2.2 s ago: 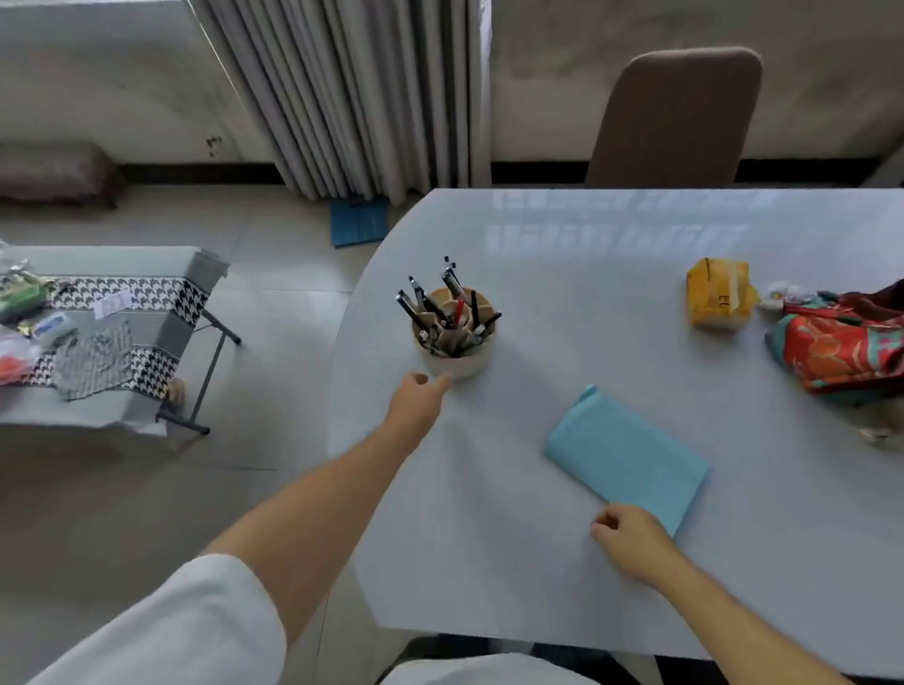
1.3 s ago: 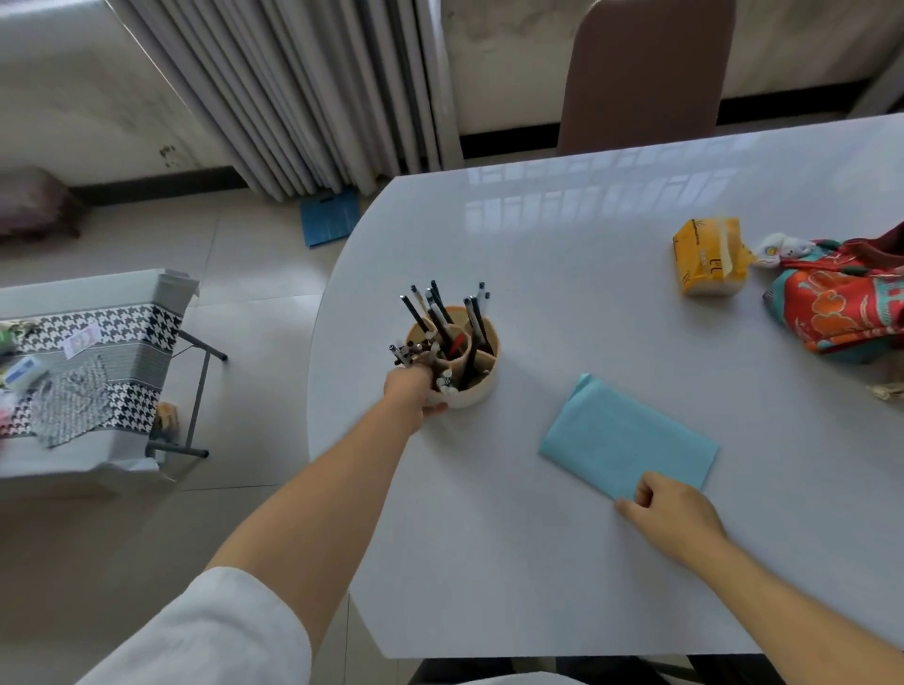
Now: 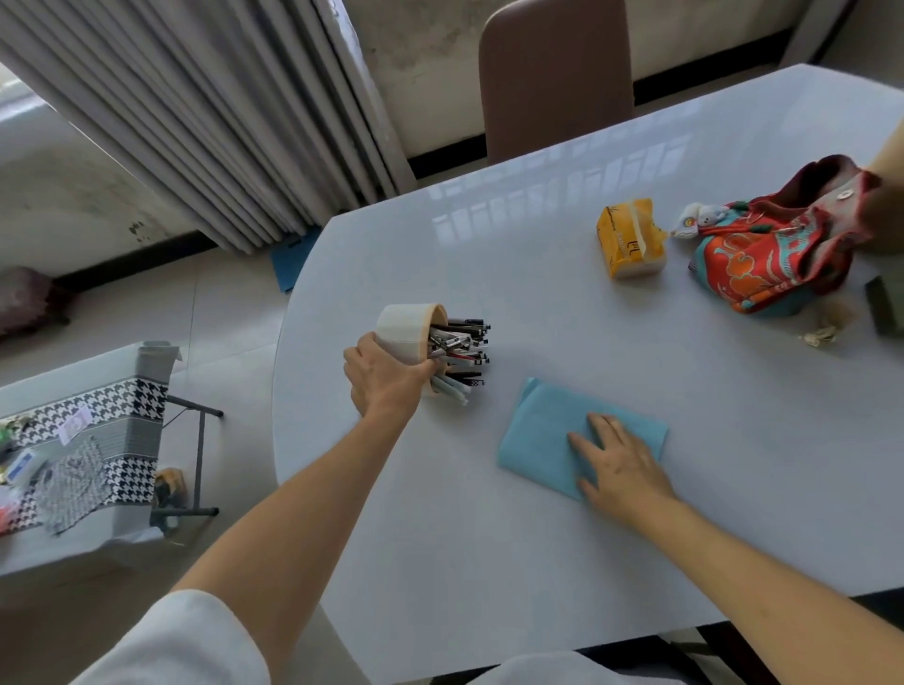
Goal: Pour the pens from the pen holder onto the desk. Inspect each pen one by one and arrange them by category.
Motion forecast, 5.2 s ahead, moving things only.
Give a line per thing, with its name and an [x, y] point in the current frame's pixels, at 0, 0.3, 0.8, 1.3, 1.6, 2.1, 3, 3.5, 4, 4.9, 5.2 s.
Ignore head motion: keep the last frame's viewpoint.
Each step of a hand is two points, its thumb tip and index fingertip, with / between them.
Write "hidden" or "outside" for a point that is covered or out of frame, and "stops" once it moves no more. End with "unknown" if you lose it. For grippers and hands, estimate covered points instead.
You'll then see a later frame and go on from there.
round cream pen holder: [412, 340] [428, 332] [439, 331] [445, 333] [413, 328] [332, 362] [346, 364] stops
light blue folded sheet: [579, 442] [583, 447] [589, 460] stops
bunch of black and white pens: [459, 356] [473, 358] [497, 369] [504, 376] [488, 367] stops
slim grey pen with clear cap: hidden hidden hidden [469, 474] [469, 474] [469, 474] [469, 474] [464, 459] [498, 516] [681, 470] [622, 478]
red pen: [463, 354] [473, 359] [558, 388] [618, 412] stops
pale green pen: hidden hidden hidden [540, 410] [515, 432] stops
left hand: [441, 357]/[377, 340] [457, 360]/[392, 329] [466, 365]/[406, 328] [458, 383]/[421, 326] [430, 374]/[381, 323] [317, 367]/[304, 387] [324, 388]/[330, 390] [377, 486]/[383, 477] [486, 514]/[490, 506] [518, 502]/[511, 511] [543, 528]/[534, 524]
right hand: [577, 478]/[572, 429] [583, 481]/[575, 434] [590, 492]/[581, 443] [593, 497]/[582, 448] [592, 497]/[582, 446] [594, 498]/[585, 448] [558, 478]/[560, 455] [465, 465]/[478, 467] [518, 523]/[519, 524] [665, 463]/[653, 472] [611, 477]/[599, 458]

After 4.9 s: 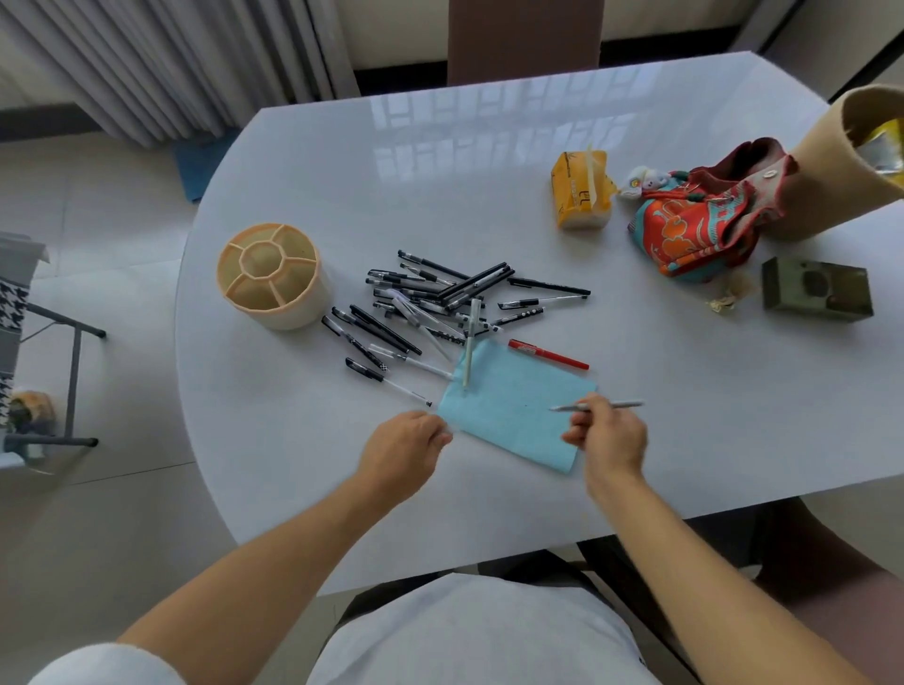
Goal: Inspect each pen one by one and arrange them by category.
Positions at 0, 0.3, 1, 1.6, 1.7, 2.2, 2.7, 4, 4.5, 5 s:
light blue folded sheet: [516, 404] [516, 404] [533, 445] stops
slim grey pen with clear cap: [599, 407] [547, 411] [532, 443] [514, 409] [532, 406] [530, 421] [518, 432] [317, 442] stops
red pen: [548, 354] [548, 354] [548, 354] [548, 354] [548, 354] [548, 354] [548, 354] [542, 352] [480, 423] [506, 445]
left hand: [448, 429]/[440, 438] [468, 455]/[460, 452] [467, 440]/[455, 441] [478, 469]/[467, 465] [479, 469]/[468, 465] [468, 456]/[460, 458] [466, 458]/[463, 464] [313, 470]/[310, 473] [399, 448]/[393, 423] [463, 460]/[457, 461]
right hand: [586, 401]/[574, 408] [537, 411]/[528, 393] [531, 454]/[520, 427] [505, 407]/[498, 405] [520, 405]/[513, 406] [519, 419]/[516, 423] [506, 429]/[503, 437] [546, 359]/[548, 356] [482, 432]/[478, 427] [508, 436]/[498, 448]

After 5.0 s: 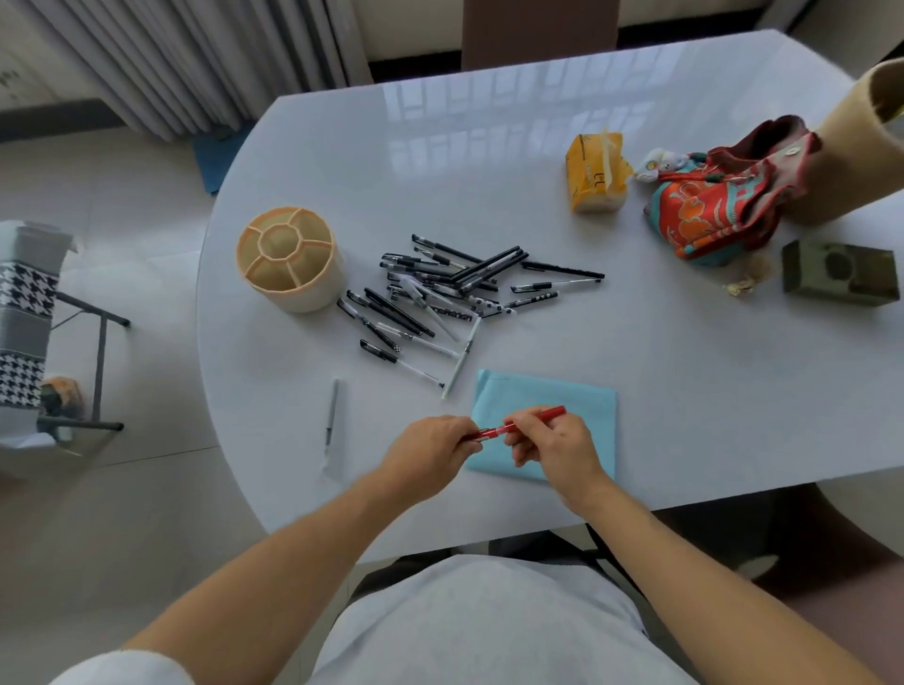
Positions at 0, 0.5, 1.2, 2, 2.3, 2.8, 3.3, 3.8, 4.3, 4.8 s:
red pen: [517, 424] [554, 394] [561, 385] [520, 408] [475, 406] [352, 412] [342, 418] stops
pale green pen: [462, 357] [462, 357] [462, 357] [462, 357] [462, 357] [461, 357] [500, 396] [546, 428] [610, 390] [554, 390]
left hand: [474, 439]/[469, 440] [492, 454]/[488, 446] [498, 446]/[492, 443] [486, 424]/[486, 420] [451, 431]/[443, 441] [353, 438]/[337, 433] [414, 430]/[404, 412] [500, 442]/[490, 449] [457, 419]/[447, 432] [494, 444]/[488, 438]
right hand: [519, 414]/[510, 426] [542, 394]/[536, 388] [551, 386]/[544, 383] [518, 403]/[515, 411] [468, 401]/[468, 413] [458, 358]/[471, 372] [511, 405]/[514, 409] [530, 429]/[525, 432] [588, 386]/[582, 393] [538, 390]/[539, 392]

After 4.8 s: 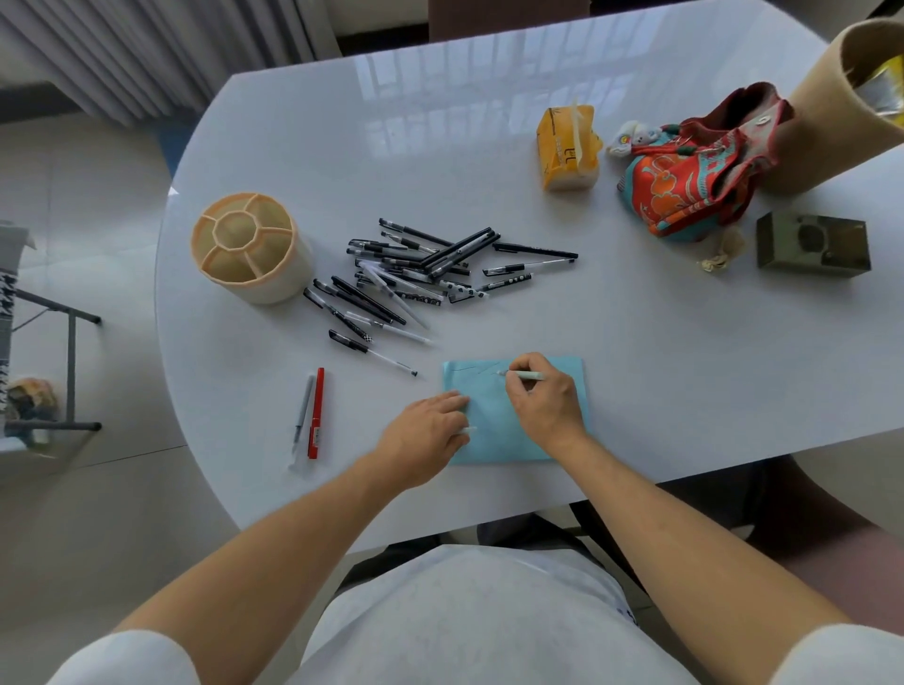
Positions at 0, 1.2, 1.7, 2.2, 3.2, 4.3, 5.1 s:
pale green pen: [527, 374] [428, 405] [324, 408] [315, 417] stops
clear pen with black cap: [371, 352] [371, 352] [366, 352] [441, 383] [585, 375] [528, 402] [635, 374]
left hand: [468, 431]/[463, 426] [416, 430]/[393, 453] [329, 436]/[311, 466] [391, 411]/[376, 417] [454, 417]/[450, 418] [479, 420]/[478, 422] [484, 420]/[484, 393]
right hand: [512, 375]/[513, 377] [437, 385]/[441, 400] [399, 363]/[408, 361] [486, 377]/[486, 373] [563, 376]/[560, 377] [509, 406]/[506, 407] [622, 370]/[621, 377]

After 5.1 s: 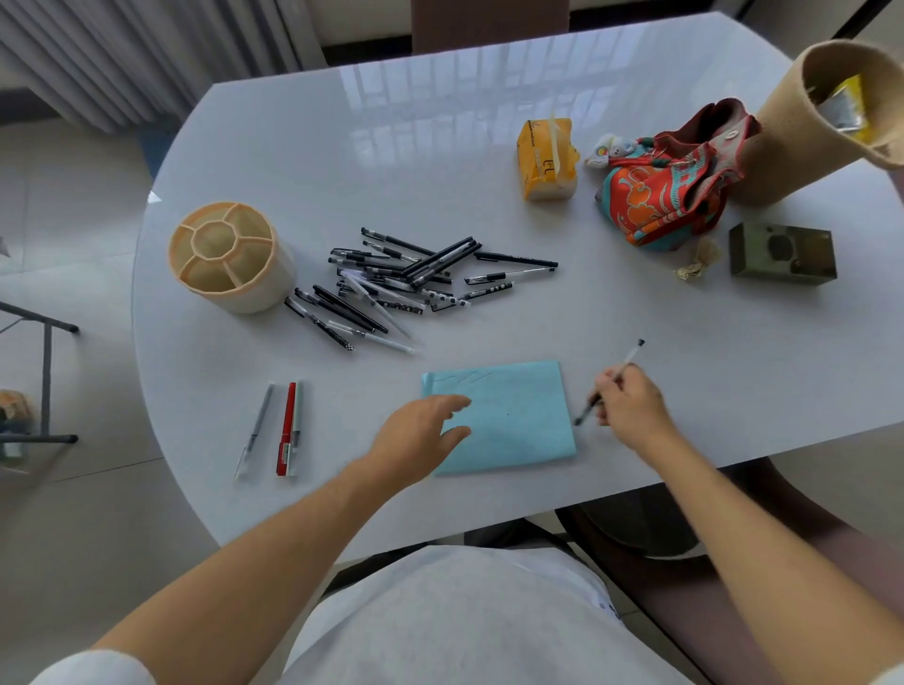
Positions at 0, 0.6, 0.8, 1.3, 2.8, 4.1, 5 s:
clear pen with black cap: [610, 381] [640, 391] [650, 394] stops
white pen with black spots: [439, 299] [439, 299] [439, 299] [441, 304] [504, 378] [484, 397] [304, 416]
black pen with white dots: [479, 294] [479, 294] [479, 294] [479, 294] [479, 294] [479, 294] [473, 313]
left hand: [465, 428]/[465, 401] [421, 458]/[434, 432] [410, 465]/[424, 437] [408, 465]/[420, 436] [458, 432]/[454, 428] [456, 422]/[439, 440] [304, 450]/[294, 440]
right hand: [601, 377]/[600, 383] [594, 356]/[595, 344] [479, 316]/[478, 304] [459, 309]/[458, 310] [487, 383]/[482, 382] [472, 400]/[472, 406] [502, 319]/[501, 319]

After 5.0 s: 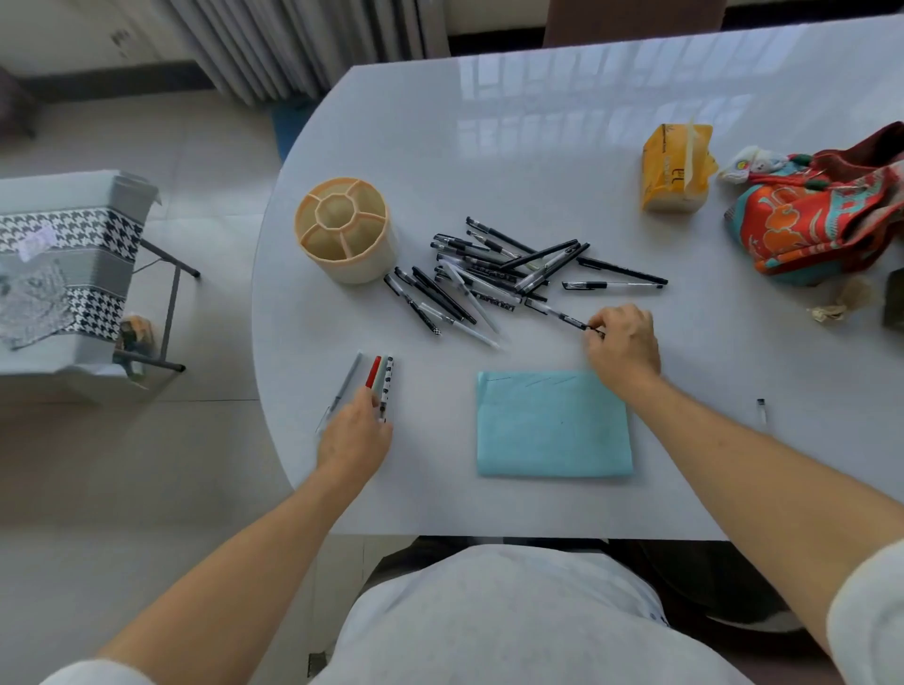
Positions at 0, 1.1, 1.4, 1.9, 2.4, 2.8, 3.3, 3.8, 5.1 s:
black pen with white dots: [568, 319] [646, 392] [610, 386] [621, 386] [593, 407] [585, 415] [500, 402] [382, 389] [389, 402]
translucent white pen: [460, 325] [460, 325] [460, 325] [460, 325] [460, 325] [460, 325] [460, 325] [460, 327] [601, 417]
left hand: [380, 422]/[374, 410] [489, 408]/[482, 416] [513, 432]/[505, 433] [515, 424]/[506, 427] [530, 428]/[522, 432] [532, 430]/[523, 437] [472, 429]/[464, 437] [379, 437]/[366, 437] [547, 424]/[546, 439]
right hand: [596, 330]/[594, 331] [629, 387]/[619, 395] [593, 387]/[584, 384] [606, 389]/[605, 387] [578, 405]/[577, 408] [575, 411]/[574, 415] [497, 394]/[499, 401] [490, 340]/[493, 343] [599, 406]/[584, 420]

